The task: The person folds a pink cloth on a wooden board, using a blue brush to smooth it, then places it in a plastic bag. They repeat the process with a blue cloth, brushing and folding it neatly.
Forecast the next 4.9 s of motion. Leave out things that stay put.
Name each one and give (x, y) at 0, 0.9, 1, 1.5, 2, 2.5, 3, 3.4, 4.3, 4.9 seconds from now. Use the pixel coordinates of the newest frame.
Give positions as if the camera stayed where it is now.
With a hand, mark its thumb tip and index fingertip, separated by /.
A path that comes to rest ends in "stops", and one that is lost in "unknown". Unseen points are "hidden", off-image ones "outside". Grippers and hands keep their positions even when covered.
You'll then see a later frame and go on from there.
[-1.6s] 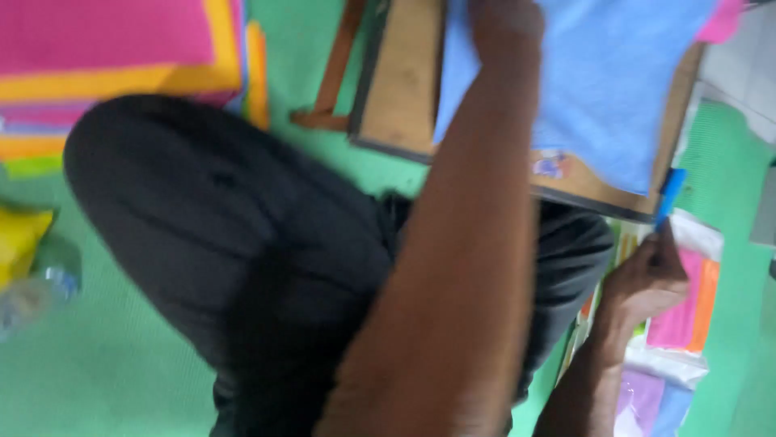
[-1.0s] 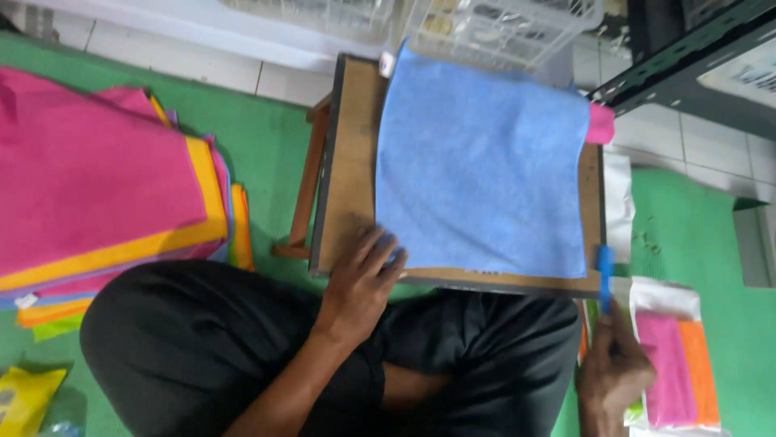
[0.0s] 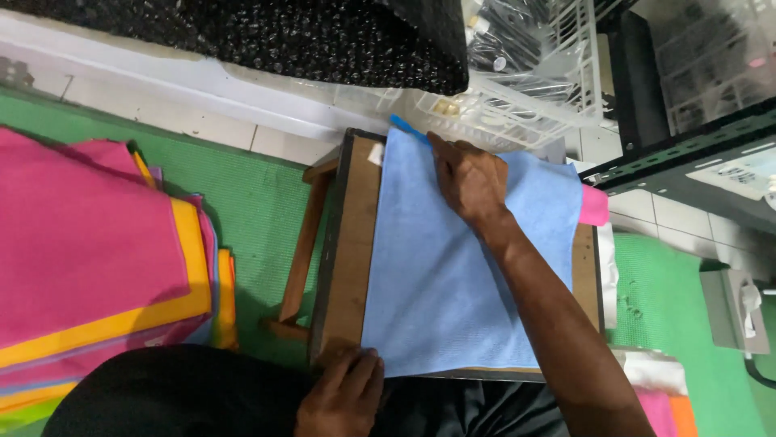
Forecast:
blue microfiber cloth: (467, 265) (533, 290) (582, 343) outside outside (498, 346) (519, 327) stops
blue brush with black bristles: (427, 140) (621, 342) outside outside outside (629, 255) (499, 287) (452, 257) (573, 277) (581, 301)
left hand: (373, 372)/(380, 366) (438, 285)/(441, 268) (435, 282)/(434, 280) (500, 400)/(500, 379) outside (409, 212)/(414, 193) (418, 262)/(431, 223) (409, 261)/(420, 229) (414, 268)/(420, 232) (413, 273)/(417, 230)
right hand: (445, 156)/(430, 136) (595, 365)/(606, 354) (712, 386)/(725, 379) outside outside (618, 254)/(616, 250) (500, 310)/(493, 293) (458, 294)/(457, 262) (570, 298)/(568, 289) (580, 330)/(582, 306)

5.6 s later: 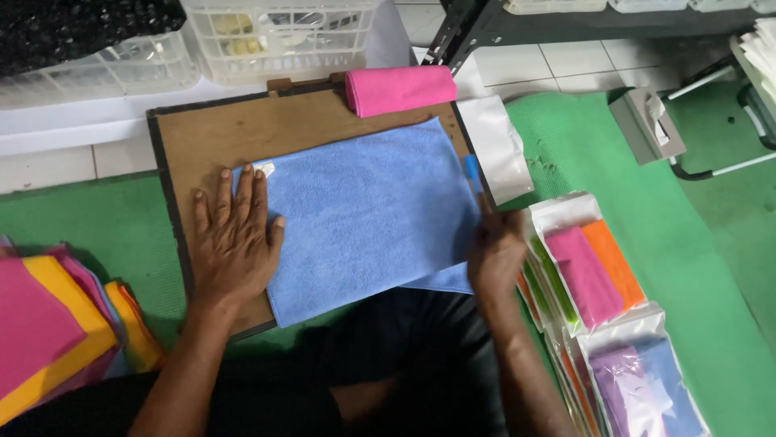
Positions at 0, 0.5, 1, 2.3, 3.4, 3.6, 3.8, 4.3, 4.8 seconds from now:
blue microfiber cloth: (364, 218) (364, 218) (364, 218) (370, 222) (360, 198) stops
blue brush with black bristles: (479, 191) (482, 171) (488, 156) (473, 154) (306, 188) (365, 178) (496, 168) (490, 177) (444, 198)
left hand: (281, 221)/(259, 177) (284, 220)/(261, 172) (283, 222)/(261, 175) (264, 184)/(256, 159) (286, 207)/(266, 162) (285, 211)/(265, 166) (286, 213)/(263, 167) (295, 216)/(263, 165) (295, 219)/(262, 168)
right hand: (484, 226)/(475, 215) (491, 198)/(487, 174) (490, 160)/(491, 159) (472, 169)/(490, 150) (330, 223)/(312, 197) (400, 209)/(389, 194) (499, 194)/(498, 172) (494, 195)/(487, 195) (452, 230)/(447, 204)

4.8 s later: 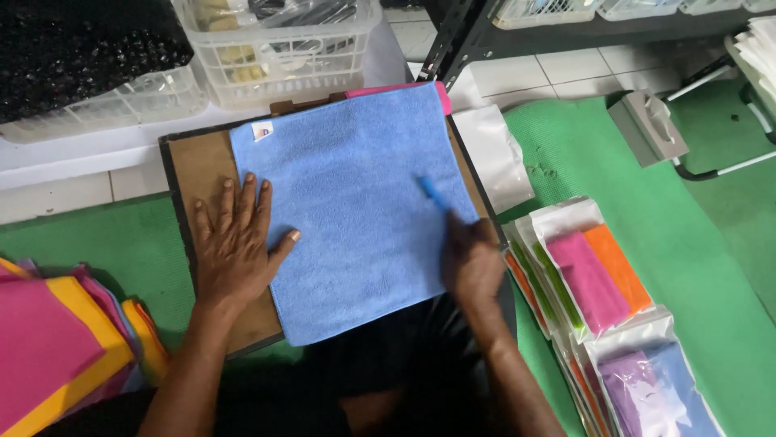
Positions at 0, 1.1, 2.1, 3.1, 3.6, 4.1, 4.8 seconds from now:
blue microfiber cloth: (358, 212) (358, 212) (358, 212) (359, 217) (355, 190) stops
blue brush with black bristles: (444, 206) (382, 250) (390, 270) (443, 147) (462, 108) (471, 231) (520, 255)
left hand: (299, 232)/(267, 185) (327, 272)/(300, 212) (325, 270)/(300, 215) (255, 135)/(246, 131) (240, 108)/(227, 64) (325, 271)/(304, 220) (321, 272)/(300, 224)
right hand: (453, 237)/(447, 213) (410, 283)/(396, 252) (412, 307)/(400, 284) (444, 162)/(454, 155) (454, 125)/(468, 110) (481, 268)/(477, 240) (527, 282)/(522, 266)

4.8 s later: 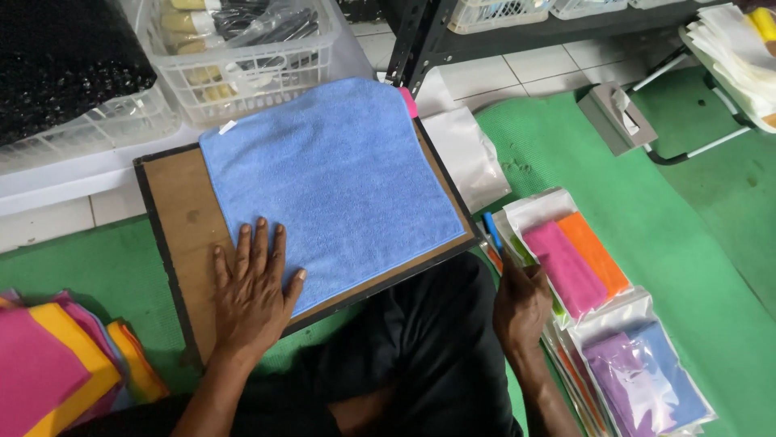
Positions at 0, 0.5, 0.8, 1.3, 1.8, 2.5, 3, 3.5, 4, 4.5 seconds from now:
blue brush with black bristles: (498, 244) (501, 239) (313, 269) (244, 162) (280, 135) (281, 254) (254, 244) (318, 355) (460, 311) (445, 198)
left hand: (304, 273)/(281, 228) (311, 312)/(290, 266) (301, 333)/(294, 301) (316, 320)/(303, 310) (308, 326)/(306, 309) (241, 191)/(252, 181) (234, 189)/(228, 158) (211, 188)/(222, 153) (254, 260)/(240, 226) (265, 281)/(260, 274)
right hand: (506, 269)/(501, 254) (519, 263)/(515, 242) (355, 271)/(329, 267) (297, 157)/(257, 158) (316, 147)/(296, 134) (330, 276)/(290, 251) (289, 242)/(262, 242) (366, 347)/(324, 351) (475, 333)/(468, 315) (454, 210)/(457, 200)

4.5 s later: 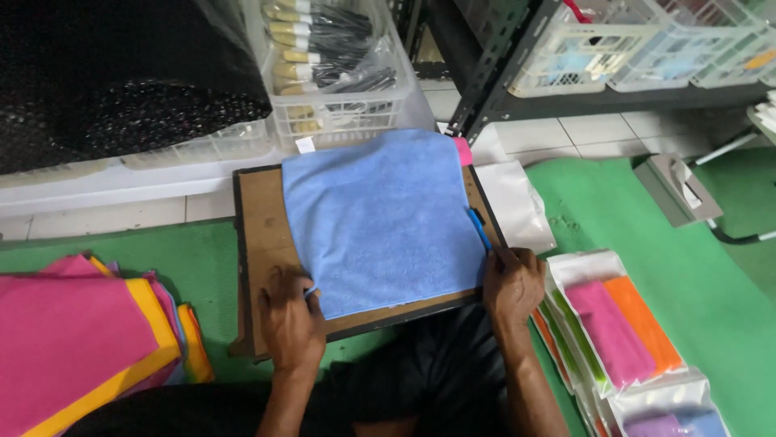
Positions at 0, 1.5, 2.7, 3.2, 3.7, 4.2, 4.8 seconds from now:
blue microfiber cloth: (382, 225) (369, 212) (354, 240) (353, 249) (348, 244) (355, 235) (358, 271)
left hand: (312, 294)/(310, 287) (202, 257)/(195, 243) (261, 153)/(259, 146) (266, 169)/(267, 161) (261, 163)/(261, 154) (254, 171)/(258, 162) (255, 321)/(279, 313)
right hand: (494, 254)/(498, 246) (500, 69)/(507, 65) (453, 153)/(452, 144) (500, 238)/(496, 228) (444, 152)/(428, 123) (447, 153)/(446, 145) (467, 276)/(451, 265)

